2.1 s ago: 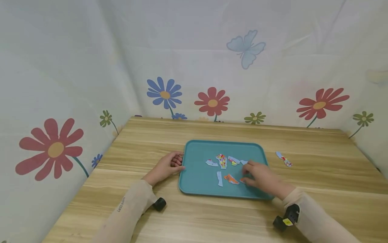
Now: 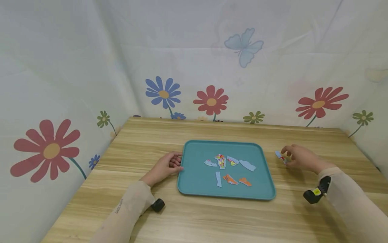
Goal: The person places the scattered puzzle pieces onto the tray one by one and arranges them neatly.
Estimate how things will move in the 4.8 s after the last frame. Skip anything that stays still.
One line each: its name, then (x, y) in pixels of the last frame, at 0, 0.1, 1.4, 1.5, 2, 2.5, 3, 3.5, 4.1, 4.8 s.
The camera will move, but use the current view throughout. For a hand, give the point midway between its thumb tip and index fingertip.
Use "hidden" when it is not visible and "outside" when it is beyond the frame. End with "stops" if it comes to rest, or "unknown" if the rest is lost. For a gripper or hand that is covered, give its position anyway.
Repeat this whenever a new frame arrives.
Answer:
light blue puzzle piece with red and yellow pattern: (283, 158) (282, 158) (280, 160) (279, 160) (280, 161) (279, 157) (276, 154) (267, 155) (258, 161) (253, 170)
right hand: (277, 158) (277, 159) (276, 161) (276, 161) (276, 162) (277, 158) (273, 155) (265, 157) (257, 164) (251, 170)

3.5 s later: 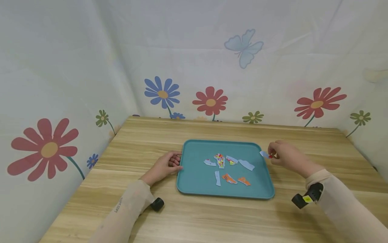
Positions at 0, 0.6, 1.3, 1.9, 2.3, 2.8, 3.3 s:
light blue puzzle piece with red and yellow pattern: (267, 155) (257, 162) (252, 170) (249, 174) stops
right hand: (265, 157) (256, 164) (251, 170) (248, 174) stops

